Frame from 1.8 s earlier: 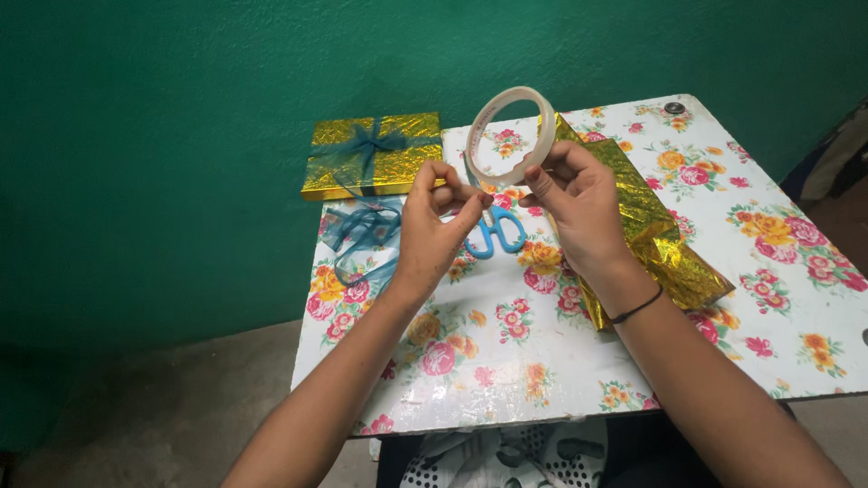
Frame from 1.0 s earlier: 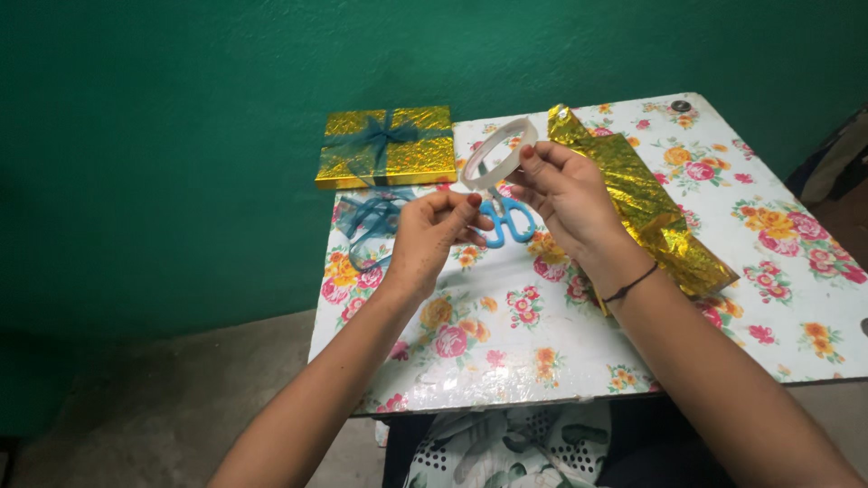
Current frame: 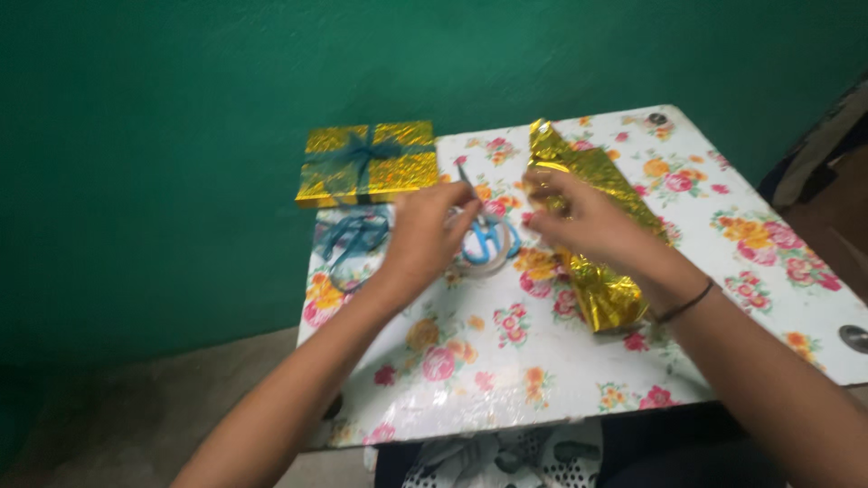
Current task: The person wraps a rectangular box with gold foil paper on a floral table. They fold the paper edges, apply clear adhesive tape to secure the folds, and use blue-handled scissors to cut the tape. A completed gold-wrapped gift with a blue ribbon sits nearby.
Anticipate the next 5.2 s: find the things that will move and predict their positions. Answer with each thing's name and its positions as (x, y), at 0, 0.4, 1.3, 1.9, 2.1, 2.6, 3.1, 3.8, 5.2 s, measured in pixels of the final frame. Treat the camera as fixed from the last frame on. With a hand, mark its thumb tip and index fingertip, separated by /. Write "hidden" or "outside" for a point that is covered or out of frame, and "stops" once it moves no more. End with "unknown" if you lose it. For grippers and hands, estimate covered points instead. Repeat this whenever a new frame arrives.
clear adhesive tape roll: (480, 244) (477, 239) (477, 239) (477, 239) (477, 239) (477, 239) (474, 233) (591, 89) (586, 104)
left hand: (479, 207)/(472, 206) (628, 238)/(600, 189) (617, 243)/(590, 199) (617, 243)/(593, 168) (609, 251)/(591, 133) (629, 250)/(583, 169) (636, 211)/(593, 158) (639, 240)/(581, 168) (638, 247)/(582, 170)
right hand: (538, 224)/(534, 183) (560, 150)/(563, 122) (567, 166)/(560, 155) (599, 195)/(577, 184) (601, 195)/(578, 178) (630, 119)/(604, 113) (525, 233)/(500, 239) (604, 122)/(585, 109) (616, 139)/(596, 139)

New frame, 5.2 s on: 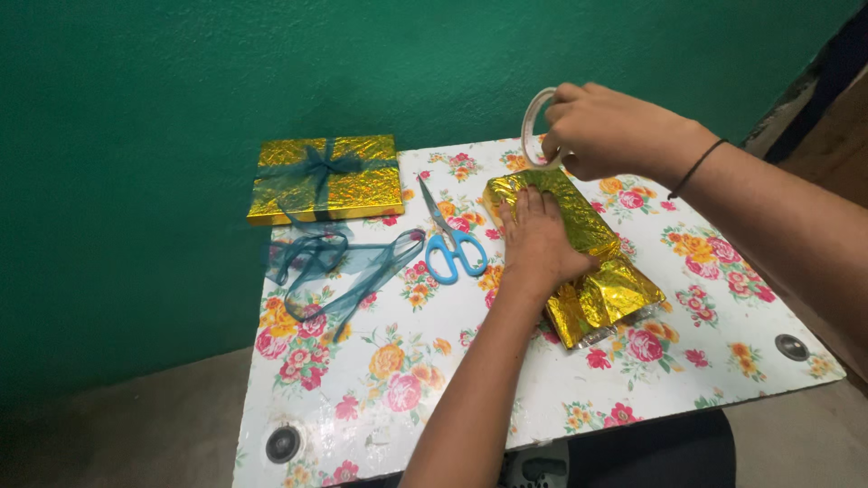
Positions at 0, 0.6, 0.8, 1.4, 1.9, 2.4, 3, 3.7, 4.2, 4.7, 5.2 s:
clear adhesive tape roll: (545, 129) (524, 133) (528, 125) (521, 114) (520, 137) (525, 143) (545, 160) (576, 181) (580, 208) (582, 200) (570, 198)
left hand: (595, 266)/(540, 191) (567, 275)/(540, 197) stops
right hand: (573, 164)/(554, 163) (547, 160)/(544, 156) (551, 152)/(545, 150) (545, 139)/(539, 139) (540, 167)/(540, 159) (553, 171)/(547, 163) (576, 195)/(559, 187) (564, 126)/(546, 122) (526, 148)/(511, 155) (591, 184)/(580, 171) (560, 176)/(567, 178)

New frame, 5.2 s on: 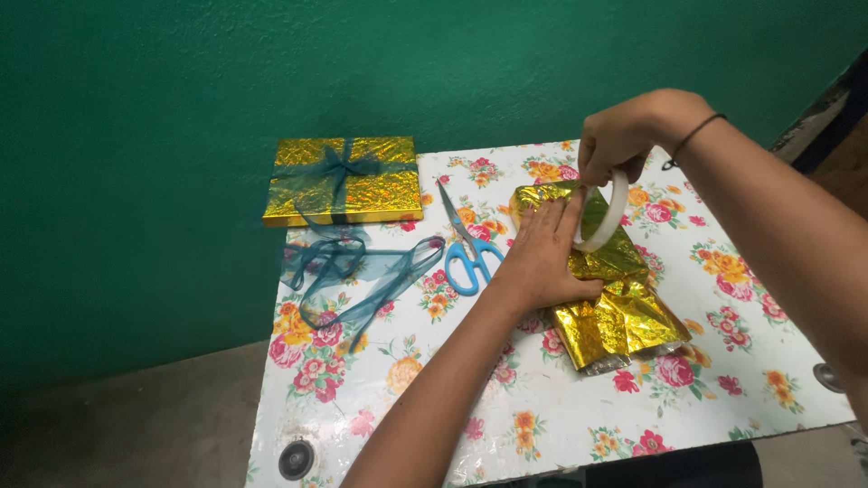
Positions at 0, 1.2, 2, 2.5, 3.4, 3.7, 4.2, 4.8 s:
clear adhesive tape roll: (601, 210) (589, 202) (592, 204) (599, 208) (627, 238) (600, 222) (593, 242) (593, 266)
box partly wrapped in gold foil: (593, 267) (595, 264) (598, 269) (599, 273) (580, 286) (570, 282) (581, 297) (581, 308)
left hand: (599, 288)/(577, 187) (601, 284)/(587, 209) (605, 289)/(588, 212) (607, 293)/(591, 207) (609, 264)/(605, 238) (592, 232)/(584, 261) (588, 253)/(581, 279) (575, 265)/(580, 309)
right hand: (590, 186)/(596, 188) (554, 181)/(540, 183) (556, 165)/(554, 187) (569, 175)/(558, 183) (582, 208)/(574, 206) (582, 203)/(577, 207) (583, 227)/(586, 217) (575, 238)/(575, 225)

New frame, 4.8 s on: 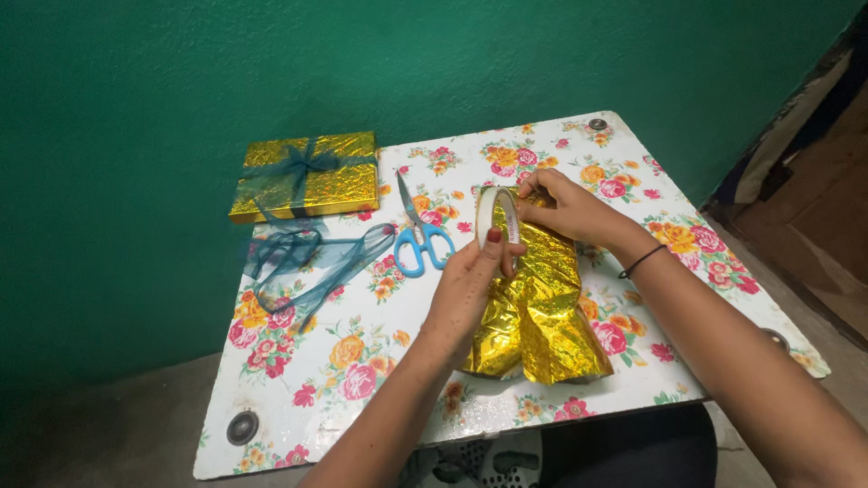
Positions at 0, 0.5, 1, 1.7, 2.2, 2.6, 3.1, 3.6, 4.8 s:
clear adhesive tape roll: (498, 230) (497, 225) (483, 218) (499, 197) (541, 219) (529, 201) (508, 226) (510, 212) (515, 193)
blue-handled scissors: (416, 224) (416, 224) (416, 224) (416, 224) (416, 224) (412, 226) (410, 179) (664, 179) (614, 243)
box partly wrapped in gold foil: (534, 279) (527, 274) (503, 262) (492, 267) (504, 260) (511, 260) stops
left hand: (490, 233)/(506, 275) (485, 209)/(500, 257) (470, 195)/(479, 243) (500, 182)/(489, 221) (542, 233)/(541, 223) (524, 253)/(527, 220) (515, 225)/(517, 239) (488, 200)/(505, 229) (490, 186)/(514, 203)
right hand: (519, 211)/(521, 200) (519, 204)/(523, 191) (533, 194)/(530, 184) (530, 235)/(512, 207) (459, 143)/(454, 132) (404, 257)/(430, 246) (400, 178)/(426, 183) (707, 148)/(673, 187) (659, 224)/(628, 266)

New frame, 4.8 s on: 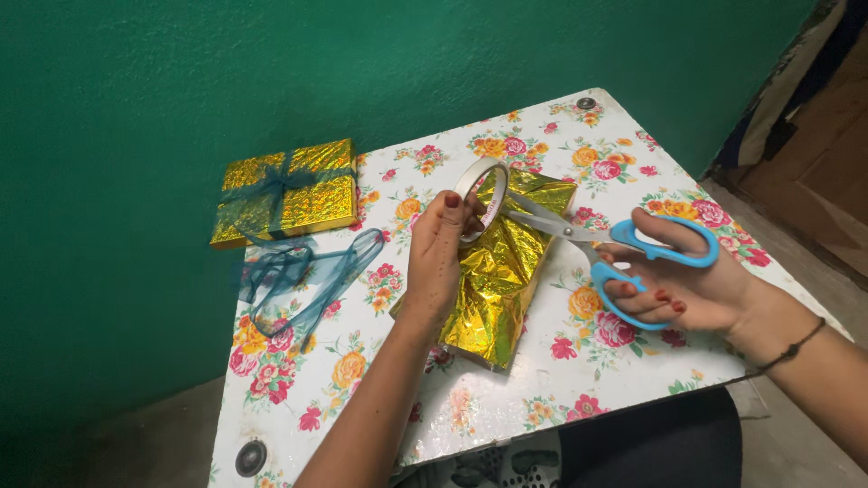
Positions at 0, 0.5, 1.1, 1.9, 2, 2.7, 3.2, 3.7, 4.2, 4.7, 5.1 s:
clear adhesive tape roll: (480, 199) (476, 198) (475, 199) (472, 198) (471, 199) (467, 199) (463, 198) (457, 199) (450, 195) (454, 200) (417, 178)
blue-handled scissors: (594, 240) (569, 231) (556, 228) (552, 231) (552, 231) (550, 231) (546, 234) (540, 236) (534, 234) (534, 236) (534, 267)
box partly wrapped in gold foil: (496, 264) (496, 264) (496, 264) (496, 264) (496, 264) (486, 268) (479, 269) (470, 270) (461, 268) (461, 272) (451, 289)
left hand: (450, 197)/(483, 209) (445, 198)/(477, 213) (444, 198)/(474, 215) (441, 197)/(474, 213) (441, 197)/(472, 213) (435, 198)/(467, 211) (428, 197)/(460, 212) (422, 193)/(451, 210) (414, 192)/(440, 211) (426, 196)/(454, 215) (382, 185)/(411, 196)
right hand: (642, 213)/(612, 262) (613, 203)/(587, 252) (597, 198)/(575, 250) (595, 203)/(574, 255) (595, 201)/(574, 255) (591, 203)/(592, 257) (586, 206)/(593, 250) (577, 213)/(572, 262) (573, 208)/(568, 253) (574, 209)/(571, 250) (569, 253)/(576, 306)

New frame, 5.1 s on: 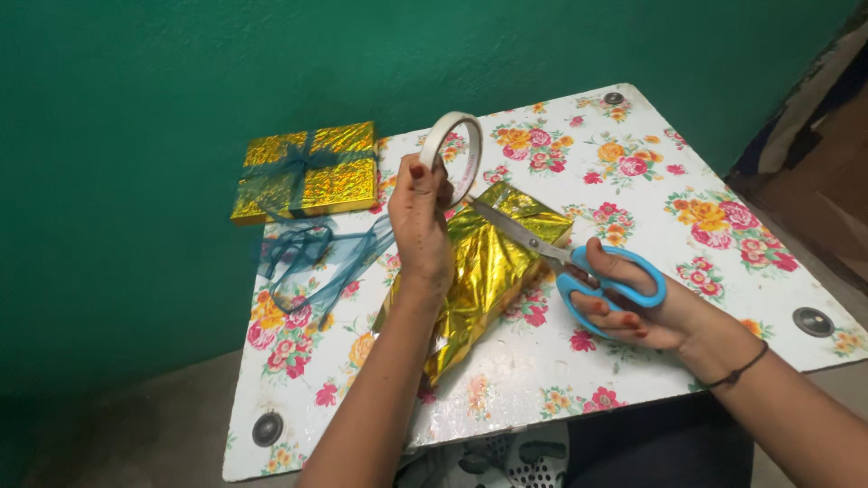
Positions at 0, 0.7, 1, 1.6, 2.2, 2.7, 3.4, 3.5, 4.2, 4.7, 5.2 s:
clear adhesive tape roll: (450, 159) (429, 150) (419, 148) (418, 139) (337, 244) (332, 264) stops
blue-handled scissors: (562, 256) (545, 264) (542, 268) (596, 220) (618, 178) stops
box partly wrapped in gold foil: (476, 272) (476, 272) (476, 272) (476, 272) (476, 272) (460, 279) (470, 267) (477, 249) (488, 241) (488, 237) (493, 232)
left hand: (415, 164)/(441, 177) (411, 174)/(434, 164) (410, 182)/(429, 161) (413, 179)/(437, 172) (365, 268)/(353, 260) (406, 258)/(411, 234) (441, 261)/(433, 229) (452, 254)/(435, 208) (476, 251)/(456, 193) (476, 249)/(455, 190) (448, 218)/(449, 193)
right hand: (596, 245)/(599, 299) (564, 310)/(574, 268) (577, 251)/(569, 293) (636, 215)/(606, 231) (635, 198)/(626, 175) (507, 253)/(486, 224) (516, 283)/(481, 187) (528, 254)/(499, 161) (494, 204)/(479, 172) (496, 156)/(487, 135) (523, 183)/(534, 150)

